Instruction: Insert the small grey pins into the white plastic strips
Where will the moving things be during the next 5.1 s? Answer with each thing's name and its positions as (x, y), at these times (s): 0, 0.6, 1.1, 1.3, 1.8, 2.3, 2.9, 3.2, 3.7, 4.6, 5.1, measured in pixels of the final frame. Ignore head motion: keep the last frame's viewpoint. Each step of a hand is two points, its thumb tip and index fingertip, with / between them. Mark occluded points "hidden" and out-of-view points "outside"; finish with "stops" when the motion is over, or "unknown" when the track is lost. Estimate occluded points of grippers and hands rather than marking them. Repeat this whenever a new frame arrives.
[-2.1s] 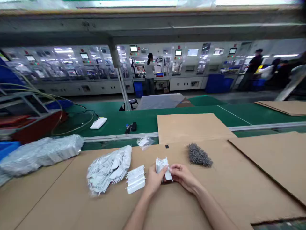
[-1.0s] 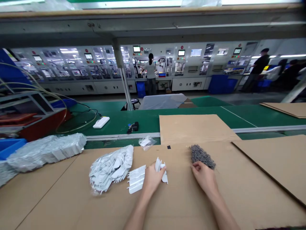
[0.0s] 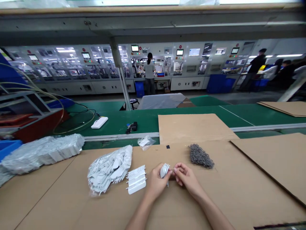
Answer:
bunch of white plastic strips: (164, 170) (163, 171) (164, 170) (164, 170) (163, 169) (164, 170) (156, 165) stops
pile of small grey pins: (201, 157) (201, 157) (201, 157) (201, 157) (201, 157) (201, 157) (198, 156) (197, 157) (208, 147) (209, 157) (216, 157)
left hand: (170, 171)/(171, 171) (166, 164)/(169, 167) (169, 168)/(167, 167) (168, 167)/(166, 166) (166, 166)/(165, 166) (168, 168)/(167, 168) (160, 166)/(159, 169) (161, 167)/(160, 169) (161, 167)/(160, 167) (161, 167)/(160, 168) (160, 165)/(160, 167)
right hand: (176, 168)/(175, 170) (176, 168)/(175, 169) (174, 171)/(175, 170) (173, 172)/(174, 172) (173, 172)/(172, 174) (173, 177)/(174, 178) (193, 163)/(199, 152) (196, 161)/(199, 156) (217, 147)/(210, 142) (208, 157)/(209, 157) (216, 156)/(216, 158)

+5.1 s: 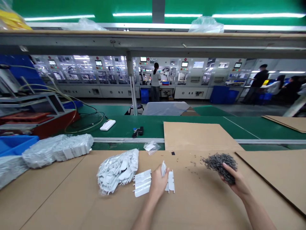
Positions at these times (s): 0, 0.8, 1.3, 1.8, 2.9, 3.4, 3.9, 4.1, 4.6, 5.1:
bunch of white plastic strips: (164, 169) (198, 154) (198, 144) (206, 147) (216, 156) (207, 158) (165, 158) (152, 162) (155, 166) (157, 168)
pile of small grey pins: (222, 165) (234, 162) (239, 163) (238, 162) (241, 163) (241, 163) (208, 160) (196, 161) (206, 163) (206, 171)
left hand: (167, 169)/(167, 171) (200, 160)/(198, 162) (201, 152)/(198, 152) (206, 152)/(203, 151) (212, 163)/(214, 164) (206, 166)/(206, 166) (175, 161)/(168, 162) (163, 163)/(155, 164) (163, 162)/(159, 165) (160, 163)/(159, 165)
right hand: (222, 165)/(223, 166) (241, 163)/(235, 160) (246, 164)/(240, 162) (244, 163)/(238, 162) (249, 165)/(242, 162) (250, 165)/(242, 161) (209, 159)/(207, 159) (197, 158)/(195, 160) (208, 159)/(204, 158) (216, 165)/(217, 171)

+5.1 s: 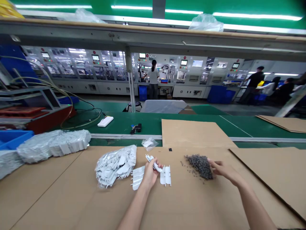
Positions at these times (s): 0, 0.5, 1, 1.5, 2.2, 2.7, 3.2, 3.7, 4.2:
bunch of white plastic strips: (154, 164) (156, 165) (163, 166) (164, 167) (164, 164) (166, 167) stops
left hand: (157, 158)/(156, 160) (161, 159)/(161, 160) (171, 167)/(169, 167) (172, 168)/(169, 167) (168, 159)/(166, 161) (170, 162)/(168, 163) (168, 163)/(166, 165) (169, 166)/(169, 167) (169, 162)/(169, 163)
right hand: (210, 161)/(211, 166) (189, 166)/(189, 170) (176, 167)/(176, 168) (176, 169)/(175, 170) (173, 166)/(173, 166) (173, 167)/(173, 166) (172, 172)/(172, 173) (174, 174)/(174, 175) (175, 171)/(174, 172)

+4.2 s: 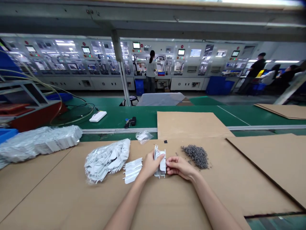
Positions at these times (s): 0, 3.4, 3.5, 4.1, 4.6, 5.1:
bunch of white plastic strips: (159, 159) hidden (147, 193) (162, 167) (158, 161) (160, 165)
right hand: (168, 163)/(167, 164) (180, 159)/(178, 159) (179, 159)/(178, 159) (174, 162)/(176, 160) (171, 161)/(170, 161) (170, 160)/(169, 162)

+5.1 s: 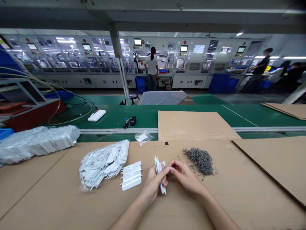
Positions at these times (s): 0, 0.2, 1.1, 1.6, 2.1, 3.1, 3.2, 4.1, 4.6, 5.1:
bunch of white plastic strips: (160, 172) (158, 171) (157, 169) (157, 169) (156, 169) (154, 164) (154, 164) (156, 165) stops
left hand: (167, 168)/(164, 170) (162, 163)/(162, 163) (161, 163)/(160, 167) (161, 164)/(161, 168) (160, 163)/(159, 166) (158, 166)/(159, 165) (159, 166)/(160, 165) (163, 166)/(163, 168) stops
right hand: (171, 167)/(170, 169) (171, 166)/(170, 168) (165, 172)/(164, 172) (166, 169)/(166, 168) (165, 172)/(165, 175) (182, 160)/(181, 162) (182, 159)/(182, 161) (182, 163)/(181, 165) (179, 162)/(180, 166) (169, 167)/(167, 170)

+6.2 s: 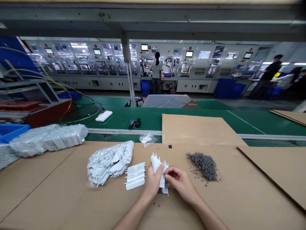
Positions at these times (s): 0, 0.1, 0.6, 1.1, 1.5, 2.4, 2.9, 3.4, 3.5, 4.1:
bunch of white plastic strips: (158, 167) (158, 167) (155, 166) (158, 167) (159, 169) (152, 160) (159, 166) (162, 170) stops
left hand: (163, 164)/(163, 165) (163, 164)/(163, 165) (162, 164)/(161, 165) (162, 165)/(161, 165) (164, 167)/(163, 169) (156, 160)/(157, 166) (163, 164)/(163, 169) (165, 168)/(165, 170) (165, 168)/(165, 171) (164, 166)/(164, 168)
right hand: (167, 176)/(166, 176) (167, 176)/(166, 175) (167, 174)/(166, 177) (168, 174)/(166, 176) (168, 177)/(168, 180) (160, 202)/(158, 204) (170, 176)/(169, 176) (172, 172)/(170, 173) (172, 173)/(169, 173) (169, 175)/(169, 173)

